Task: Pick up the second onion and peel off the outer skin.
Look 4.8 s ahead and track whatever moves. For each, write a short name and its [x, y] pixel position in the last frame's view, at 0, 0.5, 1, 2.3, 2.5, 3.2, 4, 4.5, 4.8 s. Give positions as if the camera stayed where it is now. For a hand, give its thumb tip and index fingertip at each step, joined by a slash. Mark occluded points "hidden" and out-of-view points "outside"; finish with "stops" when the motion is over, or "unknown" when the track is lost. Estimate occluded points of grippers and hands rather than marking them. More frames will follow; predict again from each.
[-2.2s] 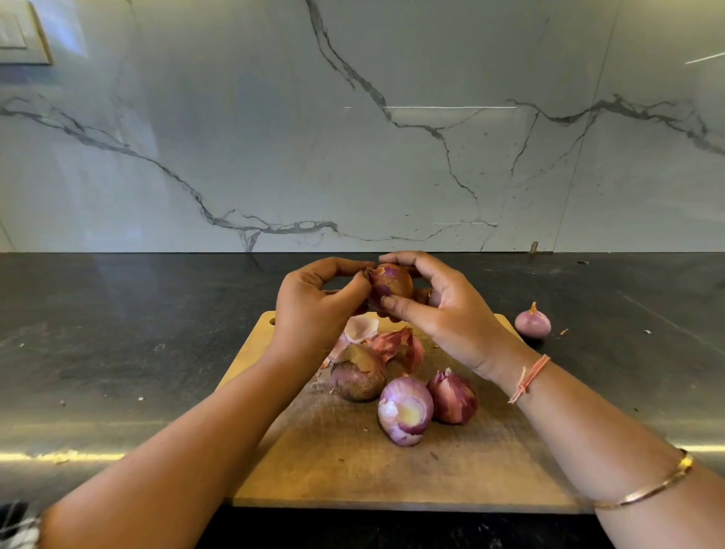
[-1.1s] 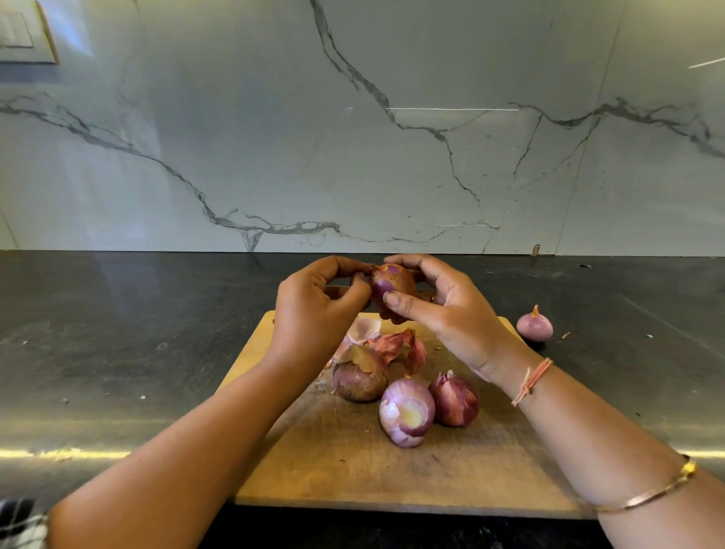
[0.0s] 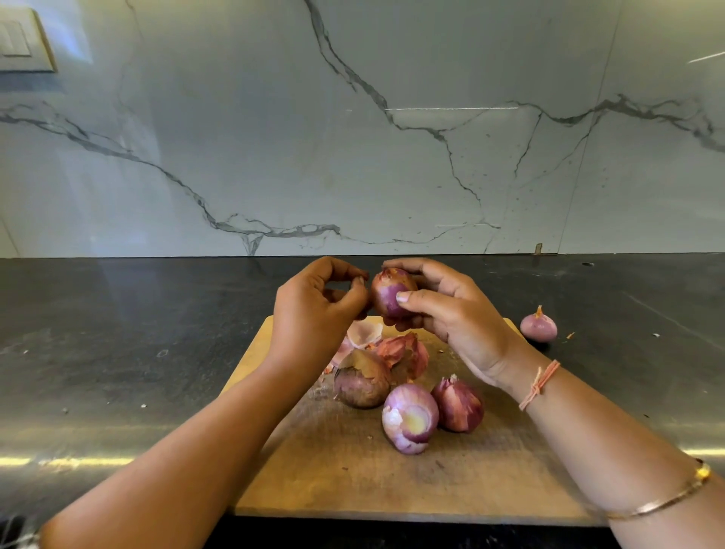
left hand: [363, 279]/[367, 277] [384, 289]/[387, 275] [374, 283]/[383, 278] [362, 279]/[370, 280] [363, 278]/[369, 281] [370, 279]/[380, 279] [360, 277]/[366, 278] [387, 292]/[396, 267] [384, 286]/[386, 277]
right hand: [397, 299]/[380, 270] [392, 302]/[377, 273] [399, 302]/[374, 276] [394, 279]/[379, 277] [365, 307]/[376, 279] [391, 301]/[381, 280] [395, 299]/[378, 282] [405, 294]/[388, 277] [387, 301]/[377, 267]

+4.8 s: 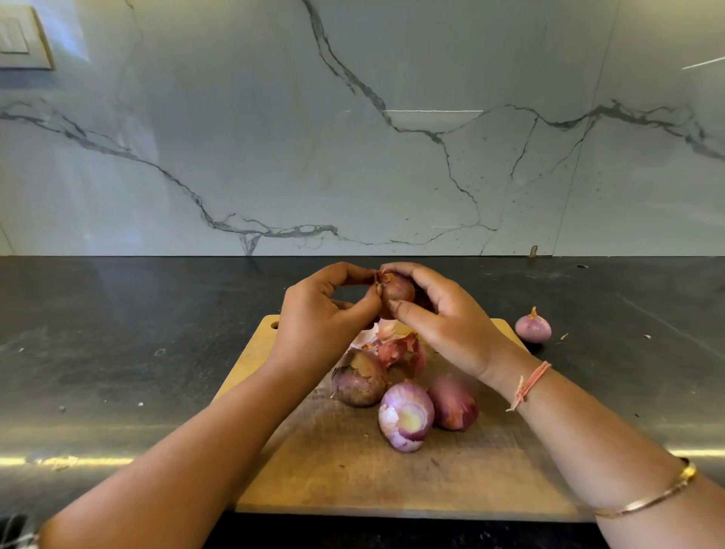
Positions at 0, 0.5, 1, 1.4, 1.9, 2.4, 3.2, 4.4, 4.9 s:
right hand: [385, 301]/[375, 267] [374, 312]/[373, 271] [393, 302]/[391, 273] [380, 317]/[381, 280] [386, 313]/[376, 281] [386, 310]/[381, 273] [384, 308]/[377, 274] [384, 309]/[379, 257] [382, 315]/[376, 261]

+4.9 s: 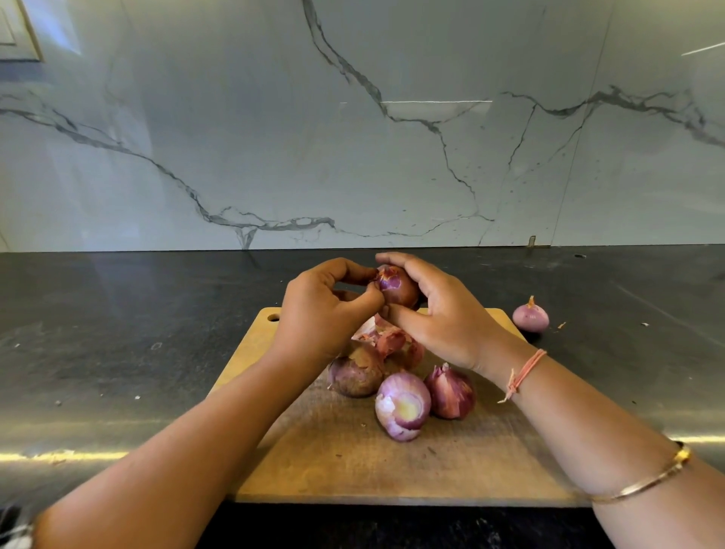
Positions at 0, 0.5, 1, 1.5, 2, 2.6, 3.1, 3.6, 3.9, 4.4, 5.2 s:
left hand: [378, 284]/[383, 276] [370, 285]/[379, 278] [359, 274]/[373, 279] [357, 265]/[366, 268] [362, 274]/[372, 275] [371, 268]/[381, 270] [372, 275]/[374, 277] [364, 272]/[364, 275] [350, 264]/[342, 272] [375, 285]/[386, 276] [371, 283]/[381, 290]
right hand: [378, 305]/[372, 251] [373, 308]/[369, 255] [377, 305]/[371, 265] [387, 290]/[381, 252] [376, 295]/[369, 269] [391, 282]/[384, 258] [387, 289]/[377, 263] [392, 289]/[379, 267] [410, 281]/[387, 262] [409, 284]/[384, 258] [388, 297]/[373, 261]

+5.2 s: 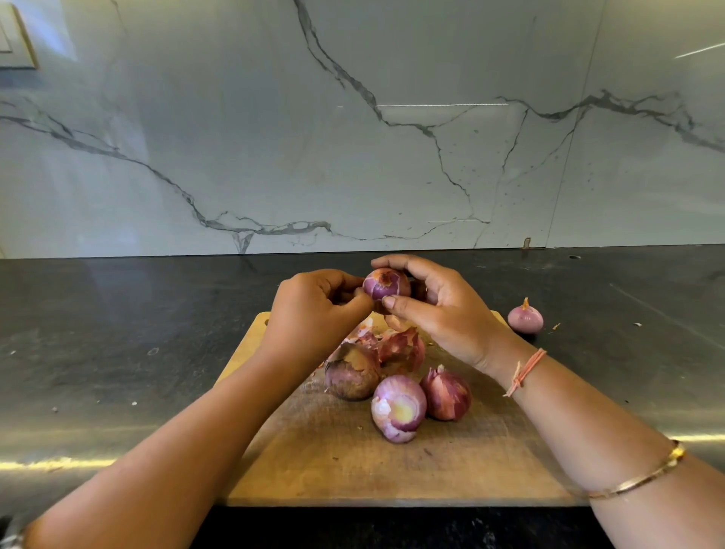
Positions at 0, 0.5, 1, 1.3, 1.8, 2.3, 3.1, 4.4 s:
left hand: [367, 286]/[376, 293] [370, 282]/[379, 278] [367, 284]/[370, 280] [358, 281]/[365, 282] [375, 285]/[366, 255] [373, 286]/[351, 269] [372, 285]/[351, 268] [370, 286]/[349, 274]
right hand: [383, 300]/[368, 265] [384, 295]/[370, 252] [374, 302]/[369, 268] [372, 301]/[367, 269] [376, 299]/[376, 266] [371, 306]/[375, 269] [371, 304]/[377, 268] [389, 285]/[374, 262]

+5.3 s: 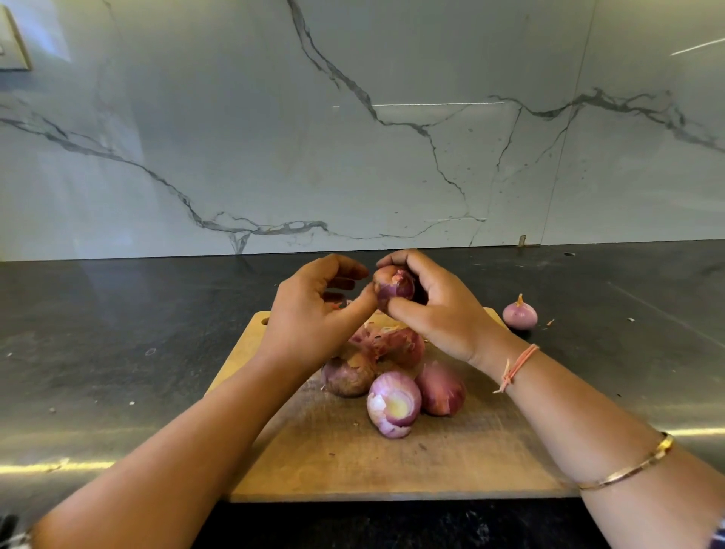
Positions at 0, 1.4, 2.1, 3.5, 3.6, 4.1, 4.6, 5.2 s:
left hand: [380, 282]/[375, 272] [360, 286]/[363, 285] [365, 284]/[376, 266] [373, 290]/[355, 251] [372, 292]/[357, 252] [358, 279]/[328, 243] [338, 286]/[316, 253] [356, 281]/[356, 261]

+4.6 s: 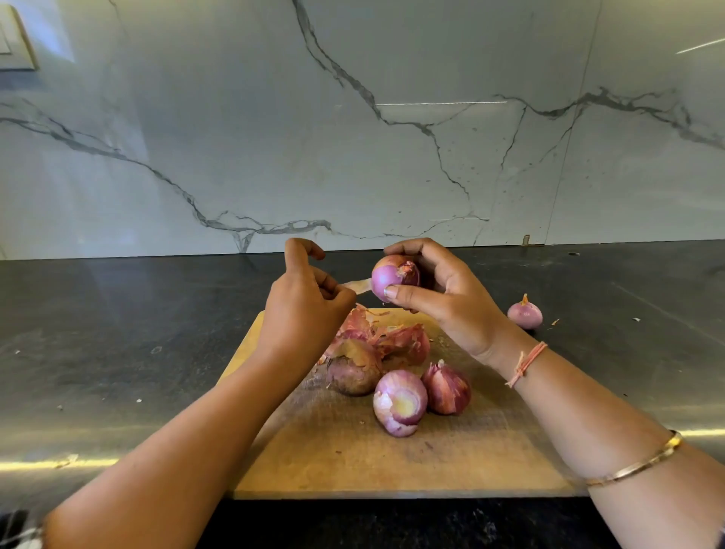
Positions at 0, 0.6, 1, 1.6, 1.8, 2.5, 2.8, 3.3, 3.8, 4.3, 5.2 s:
red onion: [394, 277] [399, 275] [391, 281] [394, 286] [393, 287] [394, 279] [391, 285] [394, 276] [407, 269] [394, 279] [390, 286]
left hand: [343, 285]/[322, 251] [361, 280]/[362, 260] [383, 285]/[382, 268] [378, 285]/[384, 280] [372, 282]/[382, 277] [383, 283]/[377, 249] [378, 283]/[363, 244] [348, 271]/[323, 238] [348, 281]/[341, 259] [386, 286]/[381, 266] [367, 285]/[372, 281]
right hand: [386, 292]/[382, 258] [394, 298]/[380, 255] [383, 304]/[364, 258] [380, 311]/[364, 264] [381, 309]/[364, 262] [379, 296]/[373, 254] [372, 304]/[366, 261] [381, 295]/[374, 252] [402, 289]/[389, 250] [389, 300]/[371, 258] [384, 307]/[364, 263]

